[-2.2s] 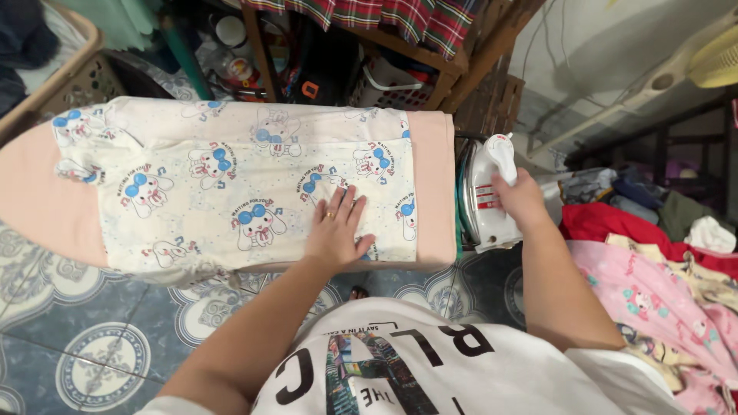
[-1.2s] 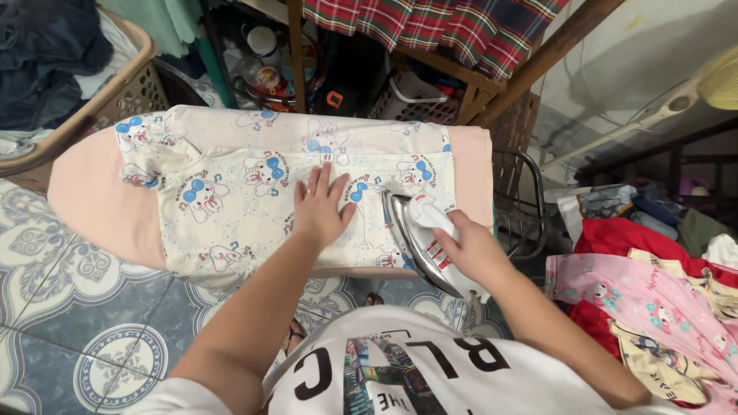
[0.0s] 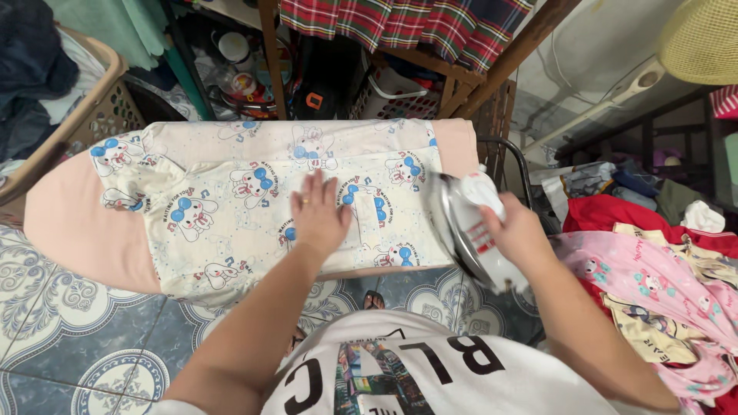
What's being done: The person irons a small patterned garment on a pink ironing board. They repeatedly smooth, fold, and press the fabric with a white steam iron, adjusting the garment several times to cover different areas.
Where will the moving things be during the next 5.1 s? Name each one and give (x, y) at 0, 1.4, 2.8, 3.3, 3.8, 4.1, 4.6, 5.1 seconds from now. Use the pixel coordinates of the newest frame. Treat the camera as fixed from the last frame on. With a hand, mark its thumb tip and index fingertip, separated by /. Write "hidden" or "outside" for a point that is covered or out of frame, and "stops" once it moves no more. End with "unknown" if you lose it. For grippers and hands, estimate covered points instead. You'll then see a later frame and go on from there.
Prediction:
white steam iron: (475, 228) (461, 184) (422, 228) (416, 234) (383, 215) (336, 189) (365, 217) (365, 212)
white bunny-print garment: (283, 207) (293, 205) (287, 206) (283, 205) (285, 202) (286, 204) (284, 196) (267, 193)
left hand: (348, 209)/(334, 179) (369, 217)/(346, 181) (348, 227)/(335, 197) (346, 225)/(335, 195) (239, 232)/(214, 206) (237, 231)/(213, 207) (258, 204)/(243, 180) (228, 206)/(213, 181)
right hand: (482, 210)/(497, 202) (467, 168)/(478, 158) (423, 204)/(431, 199) (415, 212)/(424, 206) (379, 192)/(392, 185) (323, 167)/(339, 155) (356, 201)/(368, 183) (351, 193)/(360, 175)

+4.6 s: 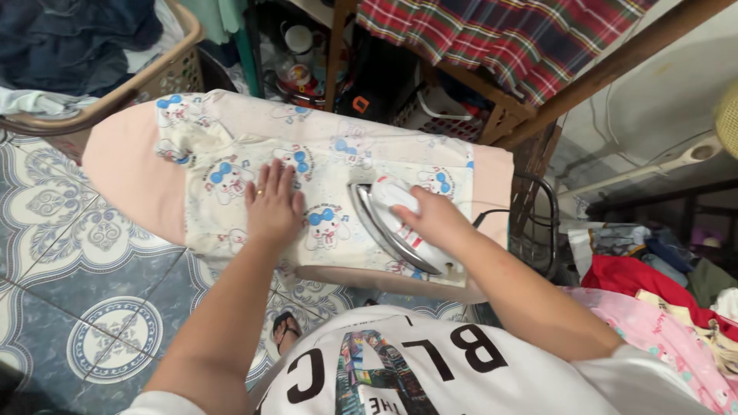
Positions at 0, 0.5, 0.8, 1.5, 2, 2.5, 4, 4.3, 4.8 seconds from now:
white steam iron: (399, 227) (399, 222) (399, 149) (319, 174) (314, 174) (290, 192) (247, 187) (248, 191) (332, 180)
white bunny-print garment: (323, 190) (308, 183) (315, 195) (327, 200) (330, 202) (339, 187) (332, 178) (332, 176) (331, 188)
left hand: (297, 193)/(289, 166) (270, 188)/(261, 161) (241, 191)/(236, 174) (222, 190)/(194, 177) (219, 194)/(212, 165) (230, 215)/(216, 219) (219, 226)/(221, 230) (217, 225)/(217, 229) (232, 212)/(210, 220)
right hand: (395, 210)/(408, 195) (391, 201)/(401, 185) (395, 138)/(411, 127) (312, 163)/(328, 148) (300, 160)/(314, 139) (281, 186)/(297, 171) (221, 172)/(236, 152) (230, 183)/(242, 163) (318, 164)/(334, 153)

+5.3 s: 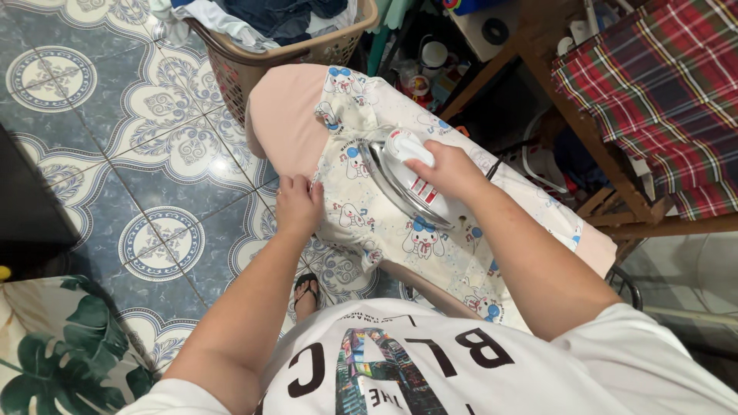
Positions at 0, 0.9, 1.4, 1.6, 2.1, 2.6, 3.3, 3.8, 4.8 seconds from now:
white steam iron: (407, 180) (403, 235) (398, 237) (465, 260) (494, 278) (505, 291) (483, 288) (429, 264) (514, 247)
white bunny-print garment: (429, 207) (418, 200) (411, 198) (413, 196) (416, 194) (413, 196) (410, 197) (408, 193) (422, 206)
left hand: (320, 186)/(308, 188) (309, 180)/(301, 183) (297, 181)/(288, 184) (317, 164)/(300, 167) (314, 150)/(305, 156) (311, 150)/(303, 155) (306, 147)/(302, 154) (303, 146)/(301, 152) (327, 134)/(318, 134)
right hand: (407, 164)/(421, 151) (402, 223)/(416, 218) (394, 221)/(406, 213) (469, 247)/(481, 235) (504, 272)/(516, 255) (513, 285)/(527, 272) (496, 300)/(503, 284) (431, 271)/(442, 258) (520, 239)/(533, 229)

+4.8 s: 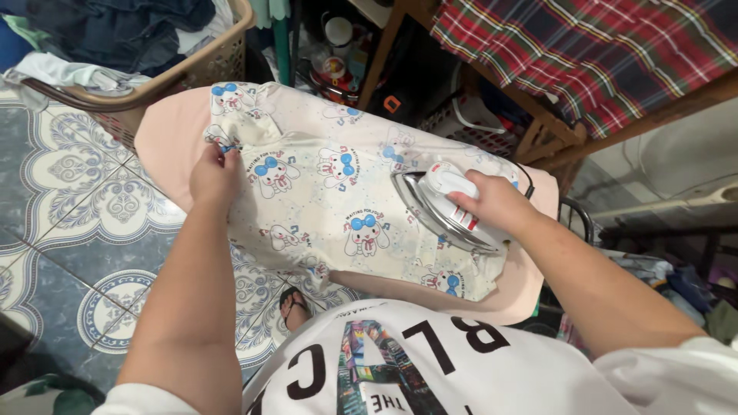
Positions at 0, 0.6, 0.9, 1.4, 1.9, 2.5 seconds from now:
white steam iron: (450, 207) (572, 265) (582, 255) (456, 203) (377, 180) (365, 177)
left hand: (234, 153)/(227, 156) (342, 202)/(345, 186) (466, 318)/(483, 278) (426, 303)/(430, 296) (281, 153)/(276, 131) (272, 180)/(269, 170)
right hand: (451, 198)/(463, 184) (579, 245)/(596, 240) (591, 231)/(606, 228) (459, 191)/(473, 176) (369, 170)/(385, 161) (355, 166)/(368, 156)

